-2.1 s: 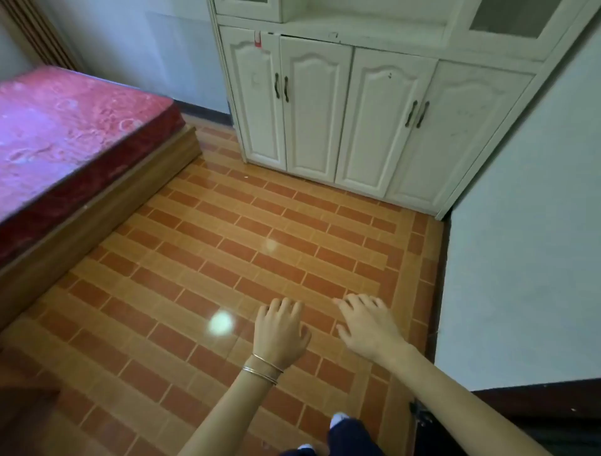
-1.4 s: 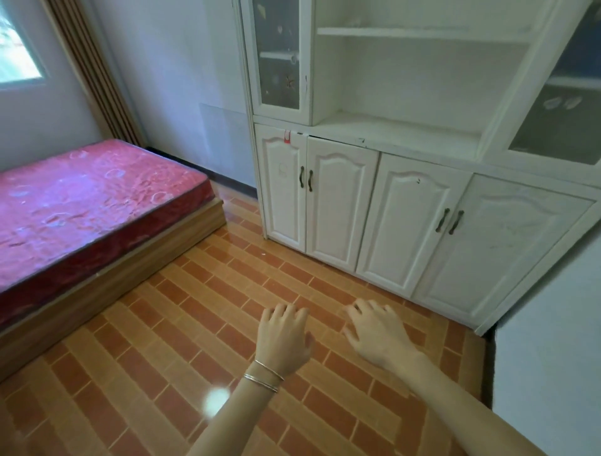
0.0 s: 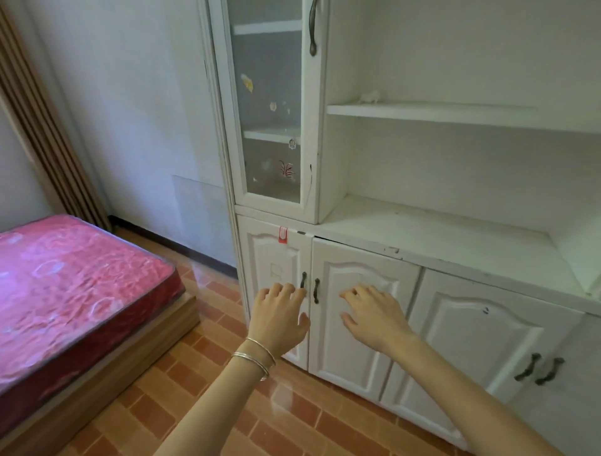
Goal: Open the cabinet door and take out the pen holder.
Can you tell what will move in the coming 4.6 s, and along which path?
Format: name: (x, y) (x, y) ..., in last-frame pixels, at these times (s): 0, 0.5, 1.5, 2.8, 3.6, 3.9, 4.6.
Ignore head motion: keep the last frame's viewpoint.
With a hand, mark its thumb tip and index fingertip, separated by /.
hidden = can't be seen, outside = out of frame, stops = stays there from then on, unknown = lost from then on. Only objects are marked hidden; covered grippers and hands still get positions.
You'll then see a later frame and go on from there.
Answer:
white glass-paneled cabinet door: (270, 80) (270, 80) (263, 13) (239, 25) (187, 17) (169, 33) (186, 51)
left hand: (308, 309)/(305, 287) (299, 222)/(297, 209) (311, 41)/(305, 43) (250, 21)/(245, 28) (147, 18)/(151, 21) (95, 12)/(106, 22) (106, 45)/(90, 19)
right hand: (341, 309)/(341, 293) (339, 216)/(338, 208) (342, 96)/(346, 90) (291, 95)/(291, 85) (244, 95)/(249, 83) (218, 91)/(220, 77) (220, 105)/(223, 92)

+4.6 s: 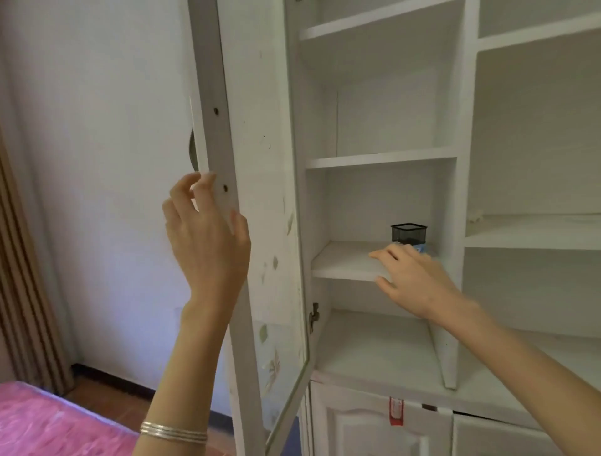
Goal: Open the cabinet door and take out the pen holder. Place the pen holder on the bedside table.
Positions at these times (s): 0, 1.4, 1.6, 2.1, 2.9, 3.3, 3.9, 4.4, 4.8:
black mesh pen holder with blue label: (408, 240) (408, 240) (411, 239) (390, 243) (389, 250) (399, 266) (422, 437) outside hidden
left hand: (227, 213)/(211, 179) (406, 253)/(381, 238) (414, 251)/(387, 237) (400, 258)/(373, 246) (387, 269)/(372, 257) (402, 288)/(380, 263) outside/(390, 436) outside unknown
right hand: (375, 271)/(368, 248) (430, 240)/(419, 225) (425, 239)/(413, 225) (400, 238)/(401, 225) (397, 245)/(397, 228) (413, 260)/(397, 243) (424, 410)/(405, 394) outside unknown

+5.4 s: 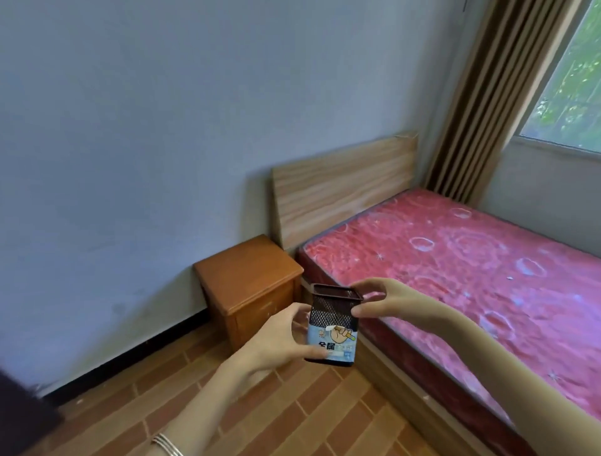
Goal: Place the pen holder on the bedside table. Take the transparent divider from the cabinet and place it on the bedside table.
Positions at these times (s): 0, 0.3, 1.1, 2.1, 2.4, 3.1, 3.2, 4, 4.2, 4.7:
black mesh pen holder with blue label: (333, 325) (316, 270) (225, 212) (202, 236) (202, 252) (199, 251) (199, 251) (195, 241) stops
left hand: (331, 353)/(317, 308) (316, 291)/(303, 262) (223, 220)/(218, 215) (207, 245)/(198, 239) (202, 262)/(196, 255) (198, 261)/(192, 254) (199, 260)/(192, 254) (194, 235)/(189, 232) (210, 209)/(206, 206) (270, 178)/(271, 171)
right hand: (354, 313)/(345, 293) (330, 257)/(321, 246) (230, 199)/(231, 198) (211, 234)/(204, 226) (208, 252)/(202, 242) (204, 253)/(201, 242) (204, 253)/(202, 242) (211, 222)/(212, 217) (225, 202)/(225, 194) (281, 175)/(284, 164)

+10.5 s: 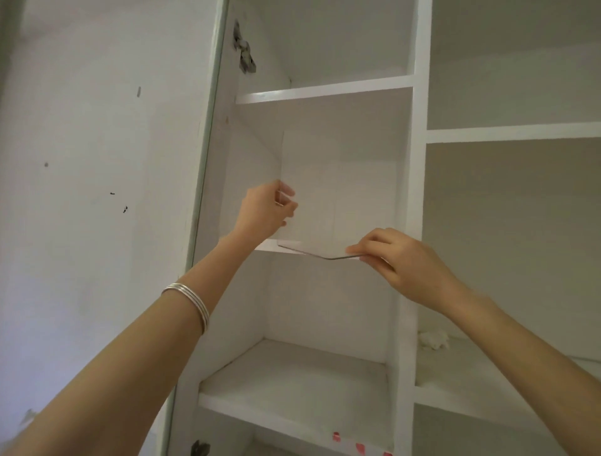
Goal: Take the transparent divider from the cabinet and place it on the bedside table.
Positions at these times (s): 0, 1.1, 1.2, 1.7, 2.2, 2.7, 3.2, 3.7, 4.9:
transparent L-shaped plastic divider: (317, 230) outside outside hidden hidden hidden hidden hidden hidden
left hand: (292, 204)/(290, 196) outside outside unknown
right hand: (357, 255)/(345, 252) outside outside unknown

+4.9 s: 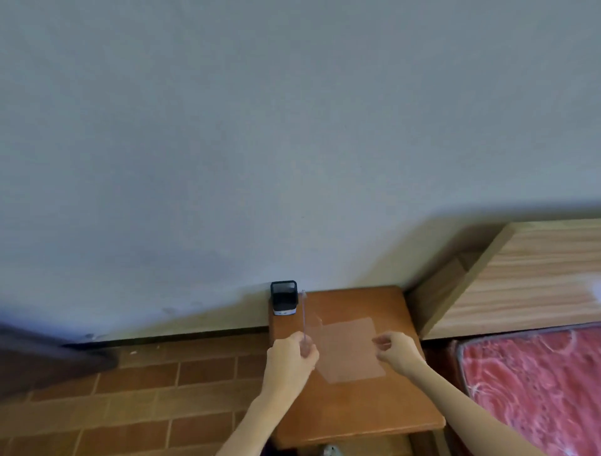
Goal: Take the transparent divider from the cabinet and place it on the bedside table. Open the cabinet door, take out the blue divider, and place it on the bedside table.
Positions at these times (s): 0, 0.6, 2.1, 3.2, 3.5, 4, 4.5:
transparent L-shaped plastic divider: (329, 346) (320, 310) (310, 300) (338, 311) (338, 311) hidden hidden
left hand: (317, 345)/(316, 342) (317, 312)/(313, 308) (310, 306)/(303, 297) (353, 258)/(346, 230) (406, 269)/(411, 242) outside outside
right hand: (379, 355)/(375, 340) (348, 325)/(346, 313) (330, 314)/(325, 305) (384, 258)/(388, 230) (448, 303)/(456, 267) outside unknown

